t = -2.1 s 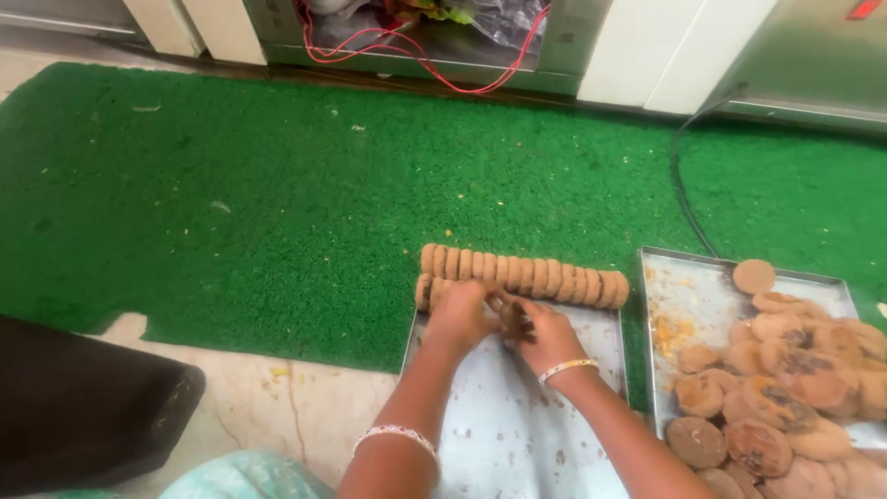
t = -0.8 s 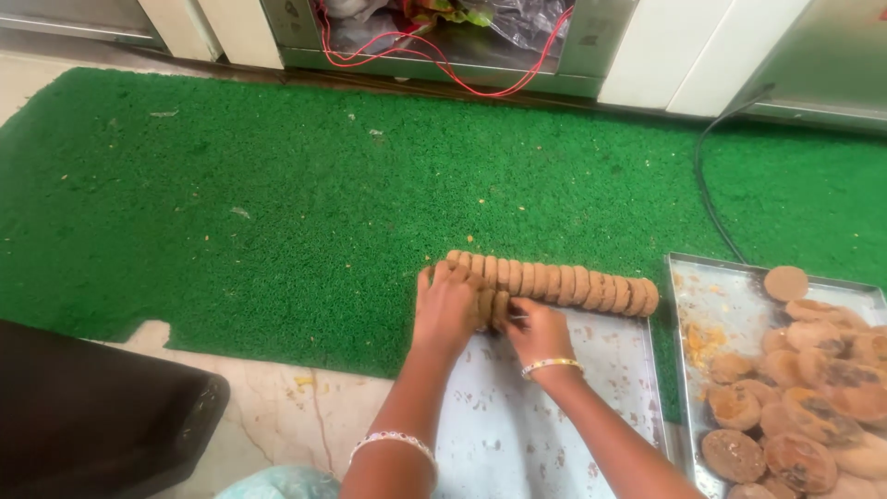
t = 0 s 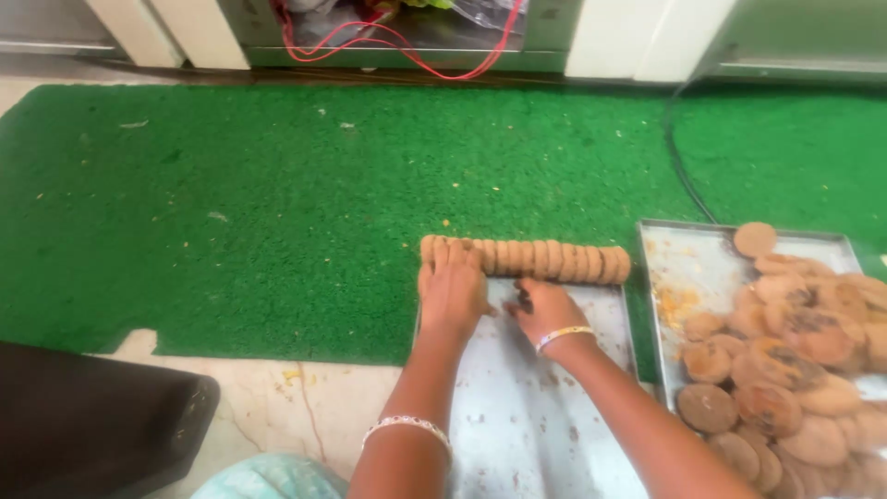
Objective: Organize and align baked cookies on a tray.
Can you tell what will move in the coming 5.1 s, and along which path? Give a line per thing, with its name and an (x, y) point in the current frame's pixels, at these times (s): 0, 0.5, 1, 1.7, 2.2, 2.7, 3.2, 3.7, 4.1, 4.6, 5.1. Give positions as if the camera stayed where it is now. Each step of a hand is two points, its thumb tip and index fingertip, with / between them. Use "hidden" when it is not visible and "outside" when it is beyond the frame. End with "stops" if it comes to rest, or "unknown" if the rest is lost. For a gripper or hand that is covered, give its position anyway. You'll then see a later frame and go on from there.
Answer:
round brown cookie: hidden hidden hidden hidden (782, 253) (682, 259) (548, 303) (506, 304) (501, 297) stops
left hand: (492, 307)/(476, 254) (653, 337)/(665, 292) (758, 304)/(759, 265) (764, 299)/(755, 261) (763, 272)/(757, 247) (678, 254)/(639, 250) (544, 296)/(518, 283) (489, 290)/(483, 269) (484, 290)/(478, 270) (477, 285)/(475, 280) (474, 295)/(478, 275)
right hand: (510, 307)/(519, 290) (688, 294)/(692, 288) (780, 292)/(815, 229) (770, 277)/(778, 260) (784, 253)/(787, 239) (686, 268)/(688, 252) (541, 315)/(553, 291) (502, 318)/(511, 297) (507, 304)/(510, 282) (498, 304)/(506, 285) (497, 298)/(509, 285)

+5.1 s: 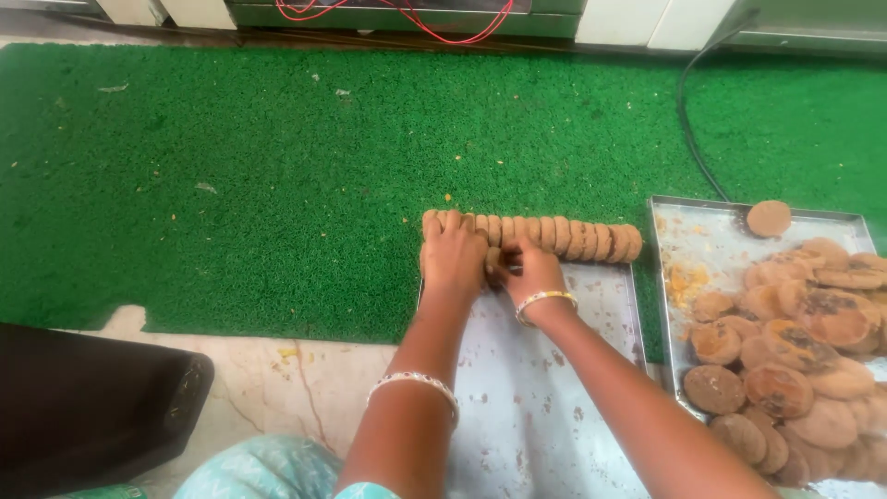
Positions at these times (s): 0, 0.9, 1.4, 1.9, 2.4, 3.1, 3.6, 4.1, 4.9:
smooth round tan cookie: (768, 219) (768, 219) (768, 219) (768, 219) (766, 225) (763, 234) (691, 253) (611, 258) (500, 265)
round brown cookie: hidden hidden hidden hidden (784, 218) (792, 228) (703, 263) (574, 274) (516, 268)
left hand: (468, 262)/(472, 242) (658, 278)/(662, 266) (730, 273)/(731, 256) (749, 254)/(750, 229) (762, 238)/(753, 203) (763, 239)/(753, 229) (701, 279)/(682, 256) (521, 254)/(535, 225) (476, 265)/(493, 206)
right hand: (492, 266)/(504, 252) (692, 248)/(690, 246) (777, 240)/(807, 209) (777, 246)/(781, 227) (774, 233)/(786, 199) (768, 242)/(770, 233) (706, 266)/(701, 253) (575, 270)/(588, 256) (517, 283)/(527, 259)

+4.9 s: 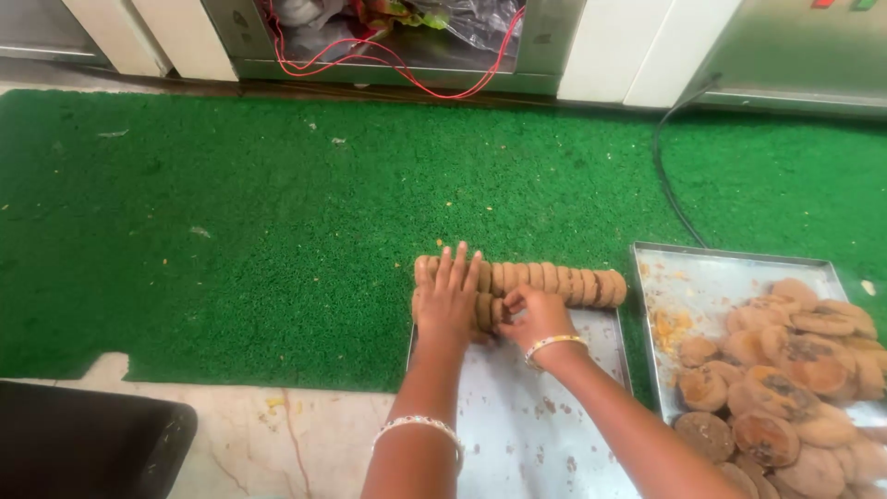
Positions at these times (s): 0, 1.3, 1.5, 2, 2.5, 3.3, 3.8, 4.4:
round brown cookie: hidden hidden hidden hidden hidden (773, 295) (763, 285) (609, 304)
left hand: (459, 309)/(477, 252) (510, 339)/(486, 251) (555, 348)/(538, 254) (680, 344)/(686, 286) (764, 320)/(736, 289) (787, 307)/(771, 273) (759, 286)/(758, 272) (608, 288)/(603, 280)
right hand: (500, 329)/(510, 304) (536, 325)/(539, 303) (578, 321)/(577, 282) (717, 327)/(718, 299) (782, 308)/(818, 269) (776, 290)/(786, 284) (783, 283)/(795, 282) (615, 308)/(638, 292)

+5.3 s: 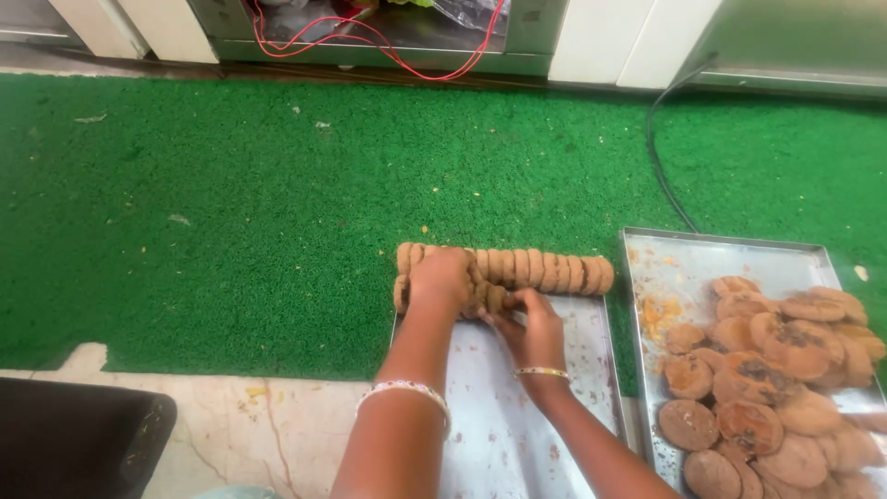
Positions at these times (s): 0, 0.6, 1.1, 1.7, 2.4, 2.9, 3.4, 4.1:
round brown cookie: hidden hidden hidden hidden hidden hidden (848, 275) (725, 255)
round brown cookie: hidden hidden hidden hidden hidden hidden (862, 280) (749, 259)
left hand: (461, 282)/(469, 280) (480, 300)/(478, 283) (479, 301)/(480, 282) (597, 317)/(596, 298) (790, 289)/(778, 285) (838, 293)/(809, 276) (852, 291)/(844, 271) (736, 267)/(718, 244)
right hand: (487, 316)/(507, 303) (489, 315)/(506, 298) (491, 318)/(512, 296) (671, 280)/(667, 269) (816, 297)/(825, 286) (816, 288)/(823, 285) (839, 274)/(852, 278) (737, 253)/(754, 258)

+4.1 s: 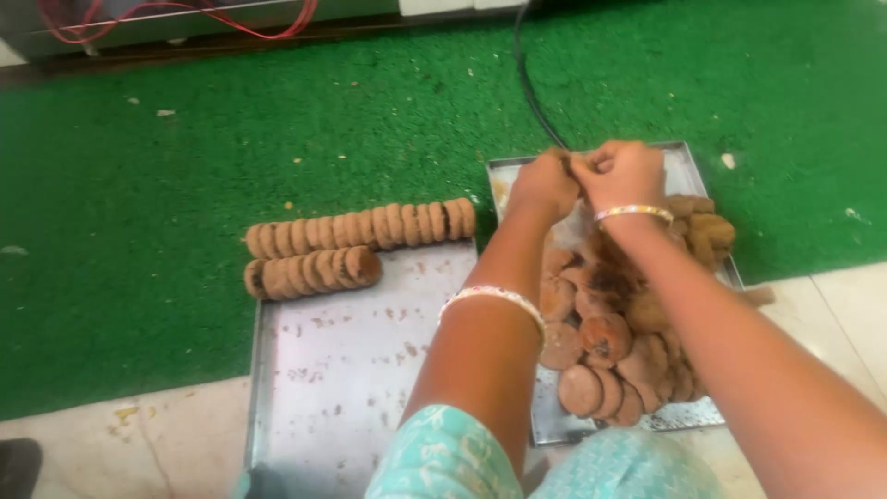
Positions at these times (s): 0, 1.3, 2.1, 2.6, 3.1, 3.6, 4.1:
round brown cookie: (568, 166) (357, 256) stops
round brown cookie: (585, 166) (388, 255) stops
left hand: (577, 176)/(565, 156) (352, 268)/(338, 231) (343, 256)/(345, 247) (340, 261)/(348, 245) (339, 251)/(347, 247) (332, 279)/(313, 235) (408, 353)/(377, 316)
right hand: (571, 162)/(591, 165) (372, 250)/(391, 248) (373, 258)/(384, 247) (377, 257)/(389, 246) (367, 263)/(388, 248) (419, 268)/(413, 259) (448, 319)/(412, 268)

